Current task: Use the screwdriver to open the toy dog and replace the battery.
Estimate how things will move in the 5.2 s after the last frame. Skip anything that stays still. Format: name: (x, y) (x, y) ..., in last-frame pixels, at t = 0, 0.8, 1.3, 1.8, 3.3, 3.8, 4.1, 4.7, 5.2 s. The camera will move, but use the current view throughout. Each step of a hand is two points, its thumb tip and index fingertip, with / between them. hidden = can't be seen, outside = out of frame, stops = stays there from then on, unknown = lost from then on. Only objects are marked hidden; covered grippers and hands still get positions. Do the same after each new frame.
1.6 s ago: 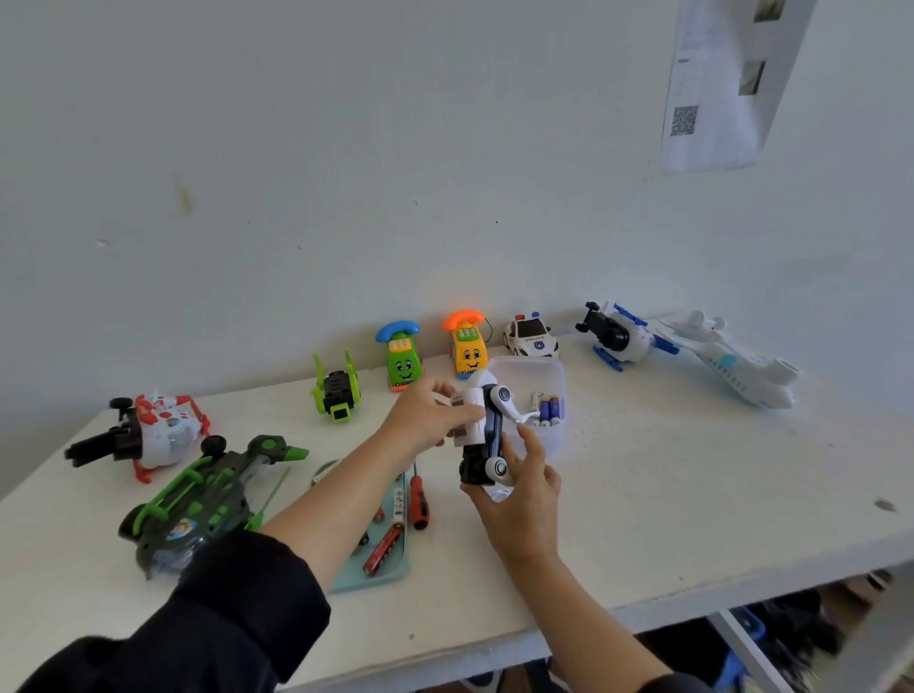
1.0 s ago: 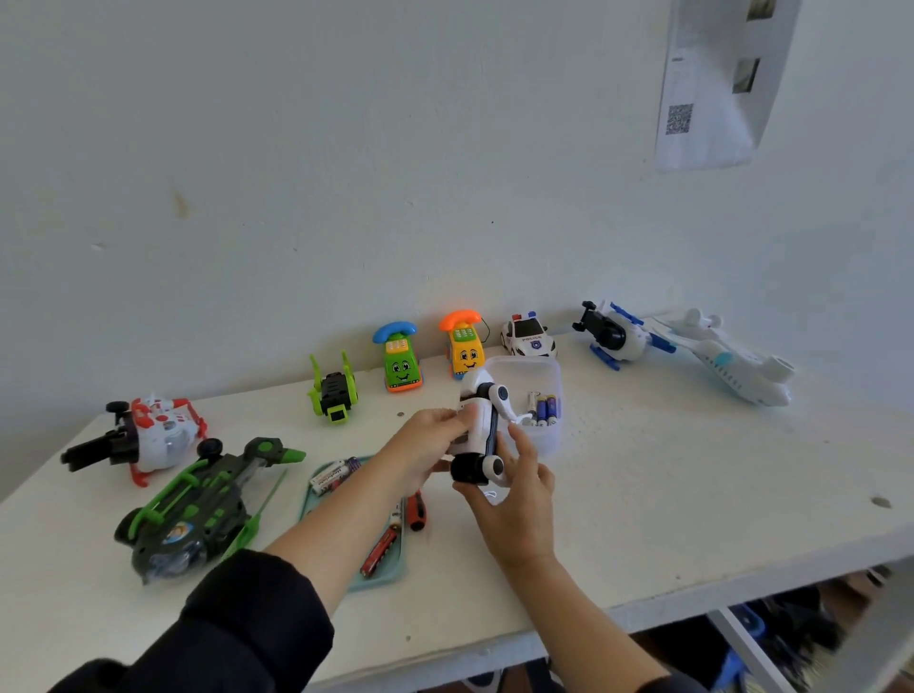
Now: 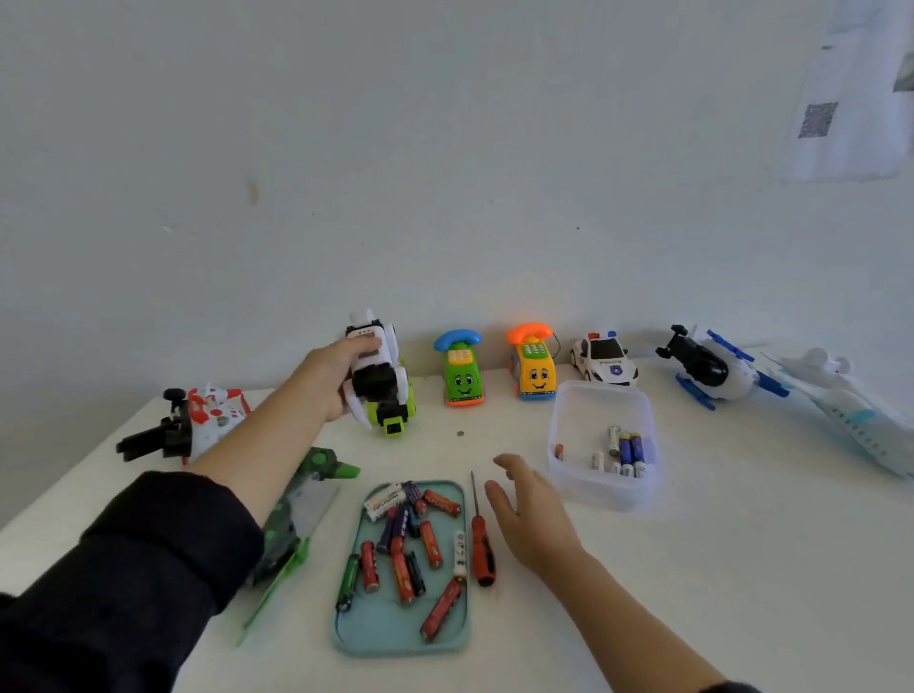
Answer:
white and black robot dog: (374, 366) (320, 379) (321, 378) (329, 388) (322, 380) stops
lime green robot frog toy: (391, 410) (391, 410) (391, 410) (391, 410) (391, 410) (391, 410) (396, 398) (468, 410) (571, 479)
lime green battery cover: hidden hidden hidden hidden hidden hidden hidden (484, 401) (587, 474)
left hand: (378, 345)/(381, 350) (326, 365)/(323, 386) (313, 390)/(310, 383) (308, 375)/(355, 358) (317, 368)/(321, 385) (365, 360)/(364, 361) (421, 412)/(392, 389) (440, 392)/(476, 414) (538, 459)/(578, 511)
right hand: (488, 479)/(492, 451) (481, 436)/(496, 412) (481, 435)/(496, 412) (482, 433)/(495, 410) (481, 433)/(495, 411) (482, 433)/(495, 411) (480, 434)/(493, 409) (540, 446)/(533, 438) (593, 491)/(598, 463)

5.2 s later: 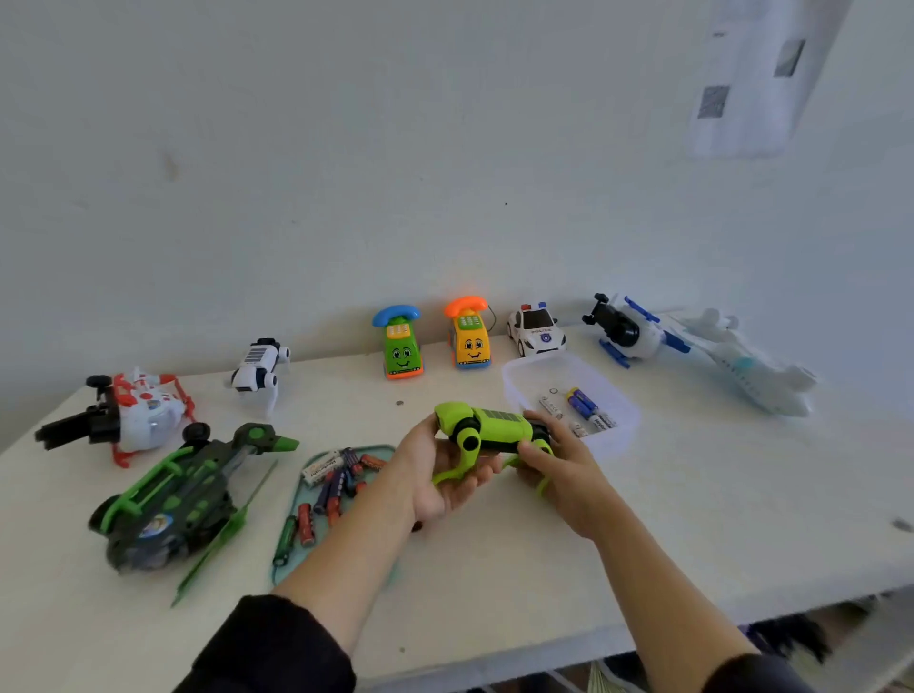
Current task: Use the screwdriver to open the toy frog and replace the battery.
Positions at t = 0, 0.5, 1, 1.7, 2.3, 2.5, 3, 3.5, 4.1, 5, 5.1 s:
lime green robot frog toy: (491, 432) (476, 443) (501, 434) (518, 427) (512, 433) (510, 435) (510, 434) (505, 436) stops
lime green battery cover: (501, 424) (483, 425) (501, 416) (502, 442) (456, 449) stops
red-handled screwdriver: (416, 497) (416, 497) (416, 497) (416, 497) (415, 515) (410, 480) (431, 368) (446, 368) (451, 365) (471, 420) (476, 424)
orange battery: hidden hidden hidden (518, 412) (511, 423) (507, 424) (509, 423) (497, 427) (496, 428) hidden hidden
orange battery: hidden hidden hidden (509, 411) (501, 425) (498, 427) (500, 426) (492, 430) (488, 431) (530, 405) (535, 402)
left hand: (462, 416)/(497, 458) (494, 443)/(472, 445) (520, 423)/(485, 425) (519, 451)/(493, 452) (426, 496)/(417, 486) (415, 490)/(417, 463) (426, 355)/(422, 350) (426, 337)/(425, 343) (437, 331)/(433, 336) (470, 429)/(489, 399) (483, 431)/(487, 418)
right hand: (509, 440)/(517, 416) (503, 418)/(524, 383) (467, 488)/(512, 423) (492, 476)/(520, 432) (495, 487)/(517, 442) (489, 488)/(515, 449) (491, 485)/(517, 451) (489, 489)/(514, 448) (484, 490)/(507, 446) stops

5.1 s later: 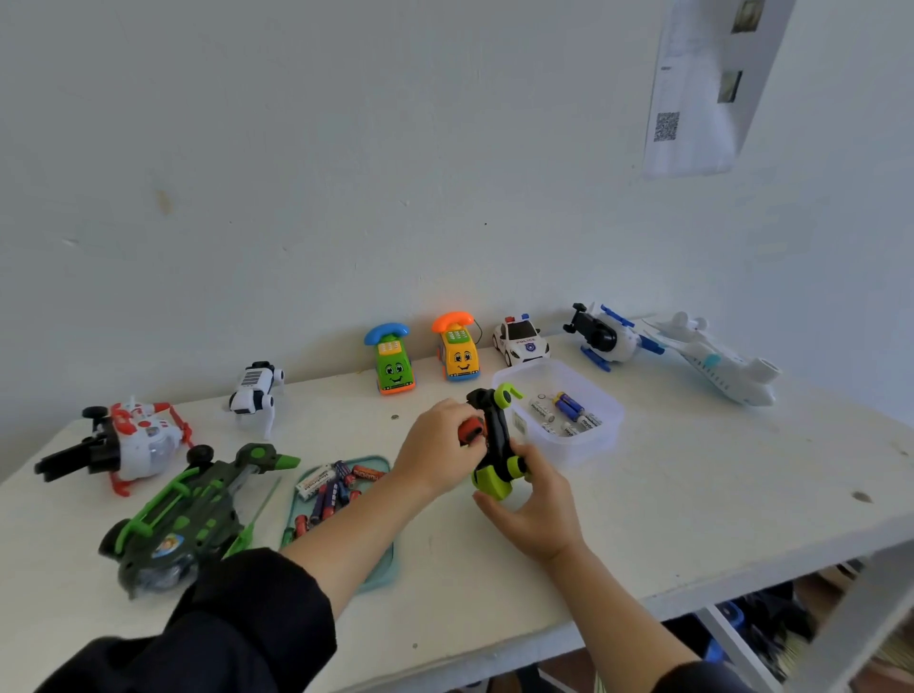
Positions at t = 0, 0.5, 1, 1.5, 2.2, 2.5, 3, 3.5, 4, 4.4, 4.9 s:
lime green robot frog toy: (494, 442) (555, 397) (646, 379) (581, 400) (583, 402) (589, 401) (578, 407) (573, 408) (573, 408) (577, 402) (598, 398)
red-handled screwdriver: (470, 430) (442, 365) (520, 401) (455, 369) (553, 373) (561, 380) (567, 412) (543, 429) (524, 399) (458, 413) (484, 400)
clear plastic battery container: (563, 409) (563, 409) (571, 400) (666, 378) (666, 378) (666, 378) (666, 378) (666, 378) (666, 378) (666, 378) (584, 377)
orange battery: (524, 403) (544, 389) (636, 372) (572, 394) (574, 396) (584, 394) (569, 400) (563, 409) hidden hidden hidden
left hand: (478, 435)/(481, 423) (459, 353)/(454, 360) (511, 421)/(497, 397) (452, 377)/(452, 389) (527, 344)/(532, 353) (553, 368)/(547, 374) (539, 408)/(530, 418) (538, 446)/(532, 449) (529, 400)/(523, 416) (448, 417)/(444, 429) (484, 400)/(491, 413)
right hand: (477, 491)/(496, 447) (540, 443)/(564, 406) (628, 422)/(651, 389) (569, 444)/(592, 413) (565, 449)/(592, 390) (568, 442)/(599, 391) (560, 459)/(587, 397) (557, 460)/(588, 392) (556, 458)/(586, 390) (563, 445)/(584, 397) (584, 438)/(605, 405)

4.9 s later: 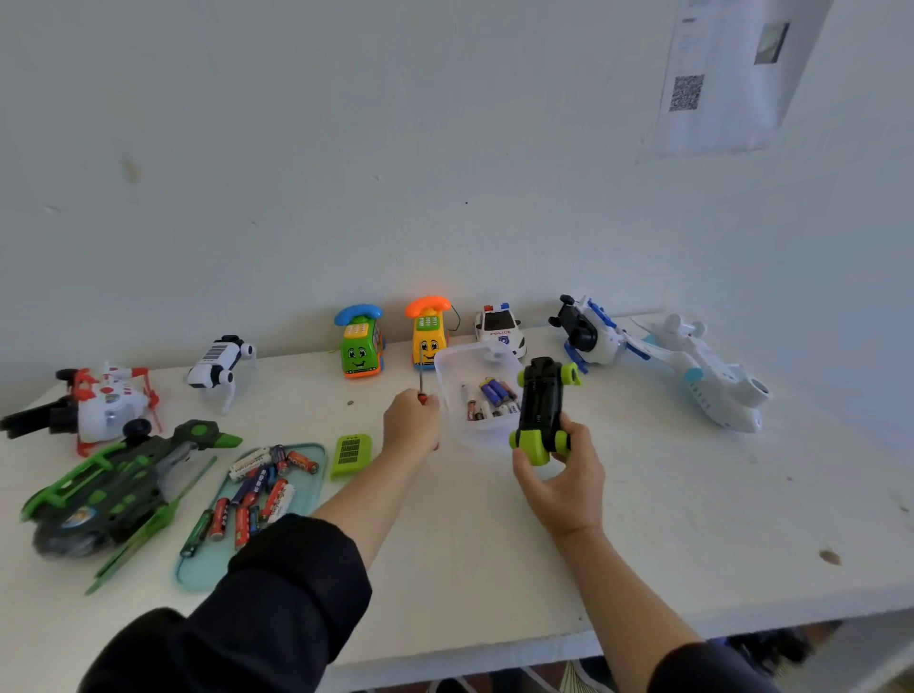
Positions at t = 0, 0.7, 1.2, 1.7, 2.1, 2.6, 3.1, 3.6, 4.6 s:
lime green robot frog toy: (541, 409) (405, 424) (393, 426) stops
black and blue battery: hidden hidden (285, 509) (304, 467) (321, 430) (389, 418) (393, 425) stops
dark blue battery: hidden hidden hidden hidden hidden (269, 472) (269, 472) (288, 453) (329, 412)
left hand: (427, 398)/(433, 412) (307, 427)/(315, 418) (236, 485)/(241, 480) (283, 478)/(280, 481) (325, 422)/(324, 420) (377, 410)/(380, 403) (386, 427)/(388, 401) (305, 454)/(310, 435) (328, 401)/(327, 394)
right hand: (516, 452)/(550, 416) (384, 478)/(417, 430) (374, 477)/(402, 441) (373, 480)/(400, 439) (372, 481)/(399, 441) (372, 478)/(398, 443) (363, 482)/(390, 446) (370, 483)/(394, 443) (372, 481)/(400, 432)

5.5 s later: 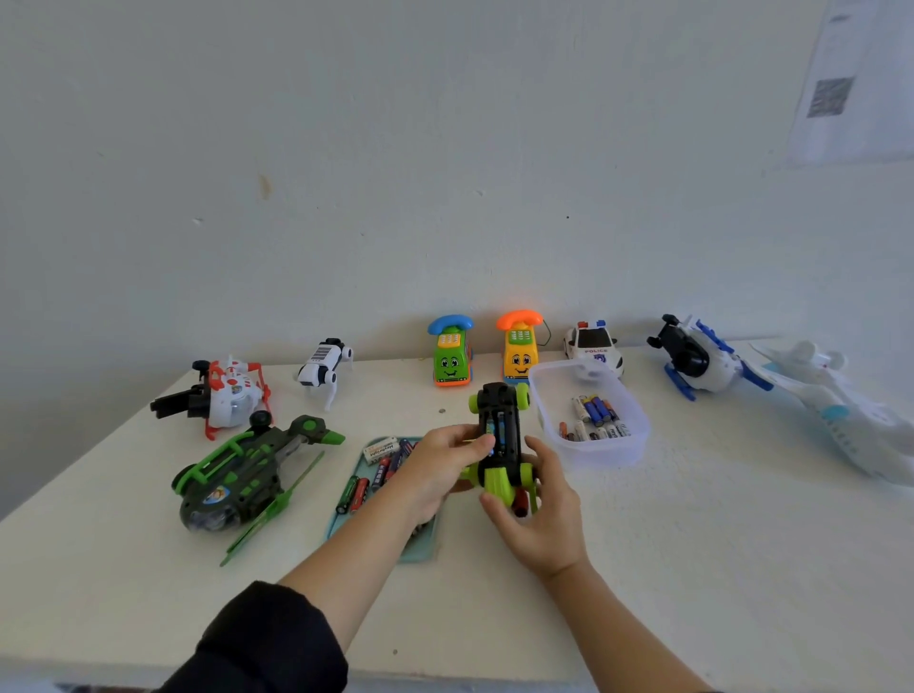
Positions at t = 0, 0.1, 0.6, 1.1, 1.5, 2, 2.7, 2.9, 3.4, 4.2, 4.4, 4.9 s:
lime green robot frog toy: (498, 439) (501, 439) (517, 436) (529, 429) (522, 430) (514, 432) (510, 433) (508, 433) (500, 438) (366, 353) (364, 351) (394, 355)
lime green battery cover: hidden hidden hidden (490, 457) (486, 422) (504, 427) (498, 421) (499, 421) (497, 430) (365, 345) (364, 343) (394, 348)
black and blue battery: (503, 432) (506, 431) (519, 428) (526, 421) (516, 423) hidden hidden hidden hidden hidden hidden hidden
dark blue battery: (490, 433) (493, 432) (509, 427) (518, 420) (511, 422) hidden hidden hidden hidden hidden hidden hidden
left hand: (494, 438)/(502, 435) (495, 434)/(501, 434) (498, 418)/(507, 435) (484, 466)/(473, 449) (488, 432)/(461, 388) (517, 441)/(490, 396) (532, 428)/(484, 398) (531, 426)/(498, 407) (484, 407)/(509, 428) (358, 321)/(368, 345) (359, 320)/(362, 345) (386, 329)/(383, 351)
right hand: (482, 494)/(517, 439) (483, 493)/(513, 440) (490, 483)/(520, 439) (492, 482)/(542, 424) (486, 488)/(549, 423) (481, 494)/(539, 423) (479, 492)/(522, 424) (478, 491)/(531, 427) (475, 496)/(521, 430) (457, 463)/(485, 438) (456, 471)/(485, 427) (465, 468)/(488, 434)

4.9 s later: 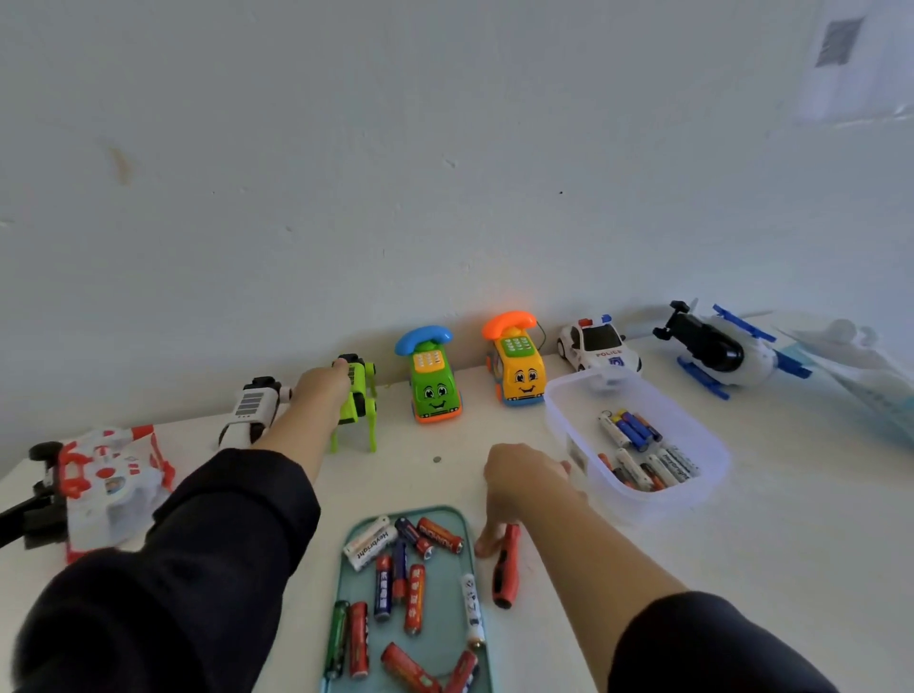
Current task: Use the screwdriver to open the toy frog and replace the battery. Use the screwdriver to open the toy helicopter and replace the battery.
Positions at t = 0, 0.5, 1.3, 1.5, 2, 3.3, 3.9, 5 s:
red-handled screwdriver: (508, 557) (508, 557) (508, 557) (508, 557) (508, 557) hidden hidden (445, 413)
clear plastic battery container: (636, 443) (636, 443) (636, 443) (636, 443) (635, 437) (564, 460) (517, 466) (645, 504)
dark green toy helicopter: hidden hidden hidden hidden hidden (848, 534) outside outside
left hand: (339, 357)/(336, 385) (330, 357)/(322, 388) (217, 478)/(177, 472) (213, 661)/(137, 521) (214, 620)/(135, 531) (580, 576)/(582, 555) (537, 581)/(520, 518) (576, 440)/(530, 408)
right hand: (487, 540)/(502, 483) (484, 542)/(502, 480) (466, 538)/(504, 474) (493, 511)/(516, 460) (671, 509)/(667, 470) (783, 435)/(790, 426) (762, 514)/(722, 404) (775, 469)/(752, 425)

